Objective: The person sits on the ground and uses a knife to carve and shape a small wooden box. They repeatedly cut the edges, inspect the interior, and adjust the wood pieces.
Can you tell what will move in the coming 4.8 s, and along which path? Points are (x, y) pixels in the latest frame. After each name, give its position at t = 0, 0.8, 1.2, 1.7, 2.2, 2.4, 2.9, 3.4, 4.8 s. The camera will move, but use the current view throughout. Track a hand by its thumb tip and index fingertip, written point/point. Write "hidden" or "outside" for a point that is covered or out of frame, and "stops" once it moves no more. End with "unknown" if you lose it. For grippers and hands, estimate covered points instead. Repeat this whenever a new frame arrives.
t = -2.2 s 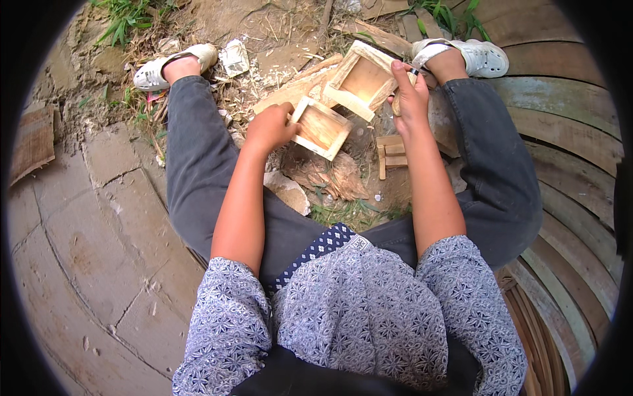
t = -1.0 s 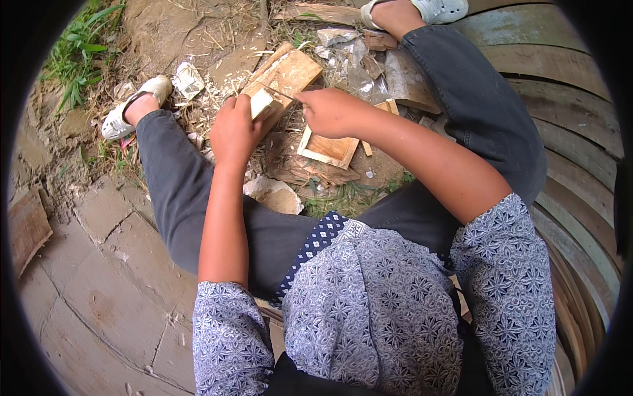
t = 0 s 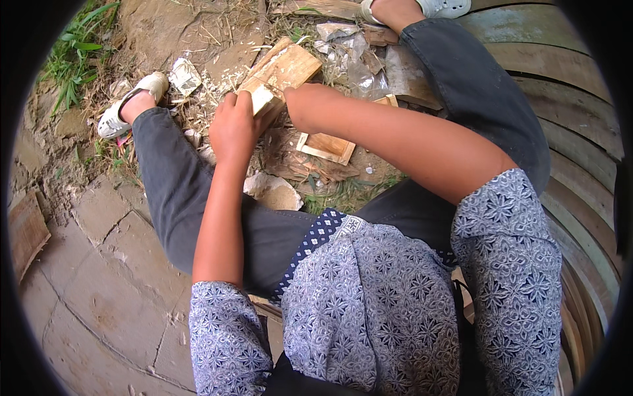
small pale wooden box: (266, 102) (265, 102) (264, 102) (265, 106) (252, 117) (255, 117) (254, 116) (253, 113) (248, 116)
curved knife with wooden handle: (281, 93) (279, 93) (285, 96) (287, 95) (273, 105) (272, 107) (275, 104) (267, 106) (273, 105)
left hand: (254, 114)/(245, 105) (253, 115)/(245, 105) (251, 115)/(243, 105) (269, 114)/(244, 112) (253, 124)/(234, 124) (255, 124)/(237, 125) (255, 122)/(237, 125) (255, 120)/(236, 122) (252, 117)/(232, 118)
right hand: (304, 115)/(301, 104) (300, 114)/(297, 105) (308, 116)/(305, 105) (308, 117)/(307, 111) (301, 124)/(296, 115) (298, 126)/(295, 120) (303, 119)/(299, 109) (289, 125)/(288, 116) (297, 122)/(293, 116)

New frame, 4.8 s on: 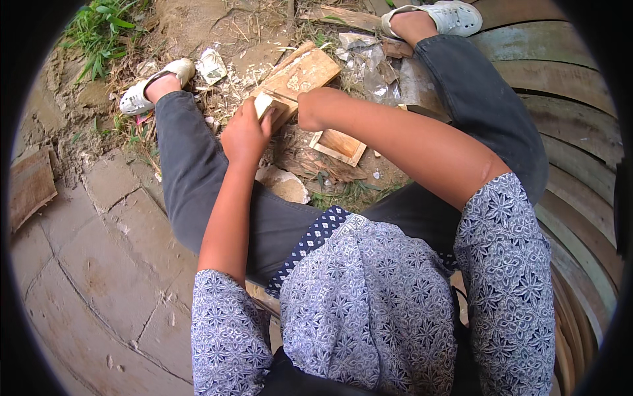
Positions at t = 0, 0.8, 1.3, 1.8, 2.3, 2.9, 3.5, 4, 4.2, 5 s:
curved knife with wooden handle: (294, 101) (297, 100) (286, 101) (295, 103) (292, 102) (289, 99) (278, 93) stops
right hand: (315, 119)/(311, 114) (320, 119)/(314, 110) (307, 122)/(305, 119) (321, 122)/(315, 117) (311, 123)/(310, 117) (312, 119)/(313, 117) (299, 114)/(300, 112) (305, 122)/(305, 118) (303, 119)/(301, 116) (304, 127)/(301, 116)

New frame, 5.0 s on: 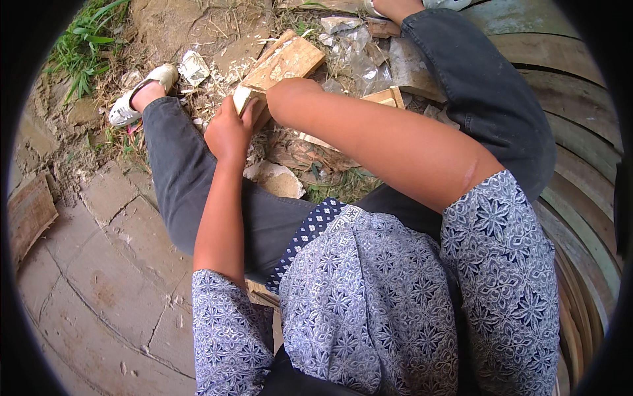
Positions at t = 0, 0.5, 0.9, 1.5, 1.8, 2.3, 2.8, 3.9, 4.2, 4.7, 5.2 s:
curved knife with wooden handle: (263, 91) (282, 96) (287, 107) (281, 103) (287, 100) (284, 94) (271, 93) (282, 96) (274, 94) (272, 94) (279, 94)
right hand: (289, 119)/(286, 109) (291, 106)/(285, 96) (296, 110)/(291, 109) (290, 115)/(283, 98) (295, 110)/(289, 96) (300, 102)/(296, 94) (290, 111)/(286, 102) (290, 102)/(289, 94) (293, 108)/(288, 97) (289, 107)/(287, 104) (288, 102)/(287, 96)

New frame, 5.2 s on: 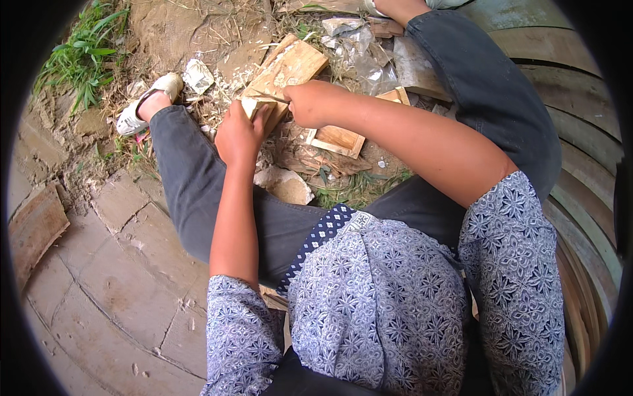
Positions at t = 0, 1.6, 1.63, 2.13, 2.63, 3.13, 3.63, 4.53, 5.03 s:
small pale wooden box: (256, 110) (258, 108) (258, 109) (256, 109) (255, 111) (258, 110) (249, 111) (239, 119) (225, 120)
curved knife with wooden handle: (284, 101) (268, 95) (268, 96) (275, 100) (267, 99) (278, 99) (292, 68) (248, 53) (254, 41)
left hand: (265, 107)/(241, 113) (266, 108)/(242, 113) (266, 109)/(242, 114) (266, 106)/(241, 113) (260, 111)/(241, 113) (269, 107)/(242, 112) (255, 127)/(248, 106) (245, 142)/(242, 134) (223, 143)/(197, 126)
right hand: (293, 108)/(292, 102) (287, 109)/(281, 99) (287, 110)/(281, 100) (296, 117)/(289, 105) (295, 114)/(291, 111) (291, 109)/(284, 101) (292, 75)/(297, 68) (274, 88)/(249, 56) (274, 77)/(253, 46)

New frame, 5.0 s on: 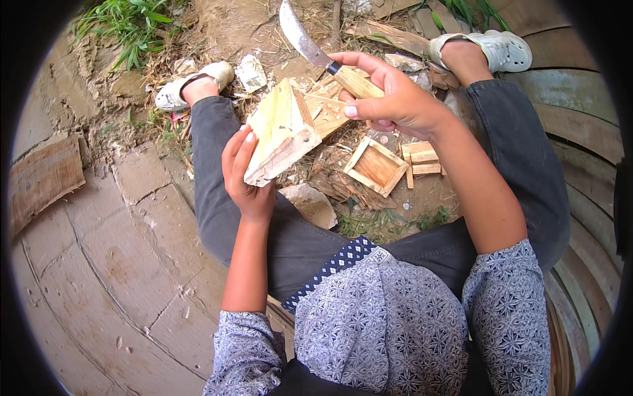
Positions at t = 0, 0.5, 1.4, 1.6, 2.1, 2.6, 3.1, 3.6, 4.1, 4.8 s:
small pale wooden box: (281, 134) (290, 131) (301, 129) (300, 143) (301, 130) (301, 123) (295, 106) stops
curved knife with wooden handle: (332, 67) (337, 78) (339, 119) (343, 117) (336, 130) (350, 146) (341, 124) (327, 117) (331, 110) (323, 110)
left hand: (272, 155)/(252, 132) (282, 149)/(266, 127) (304, 133)/(285, 118) (302, 128)/(285, 112) (317, 155)/(289, 106) (316, 140)/(281, 105) (298, 110)/(281, 100) (302, 113)/(280, 112) stops
right hand: (347, 112)/(328, 70) (331, 103)/(337, 78) (345, 128)/(339, 113) (346, 125)/(343, 112) (343, 145)/(339, 127) (354, 158)/(351, 140) (346, 139)/(342, 116) (336, 134)/(331, 113) (337, 125)/(334, 107) (328, 122)/(328, 104)

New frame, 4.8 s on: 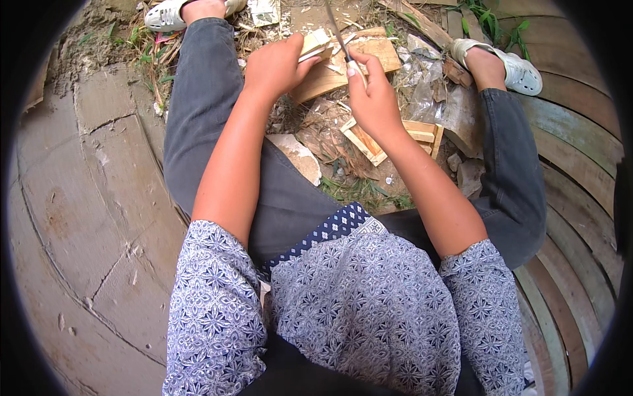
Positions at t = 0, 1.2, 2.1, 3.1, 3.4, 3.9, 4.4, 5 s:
small pale wooden box: (314, 48) (312, 41) (316, 63) (293, 71) (316, 72) (323, 71) (341, 69) (322, 69)
curved knife with wooden handle: (348, 59) (354, 55) (369, 79) (385, 91) (394, 88) (385, 89) (384, 89) (390, 87)
left hand: (318, 58)/(293, 51) (317, 56)/(293, 48) (322, 83)/(298, 45) (274, 60)/(277, 49) (298, 49)/(294, 38) (304, 53)/(297, 49) (325, 60)/(316, 50) (309, 55)/(301, 47)
right hand: (351, 72)/(353, 56) (352, 69)/(357, 54) (369, 87)/(369, 72) (383, 98)/(380, 98) (391, 95)/(389, 93) (383, 96)/(379, 94) (382, 96)/(377, 96) (388, 92)/(380, 93)

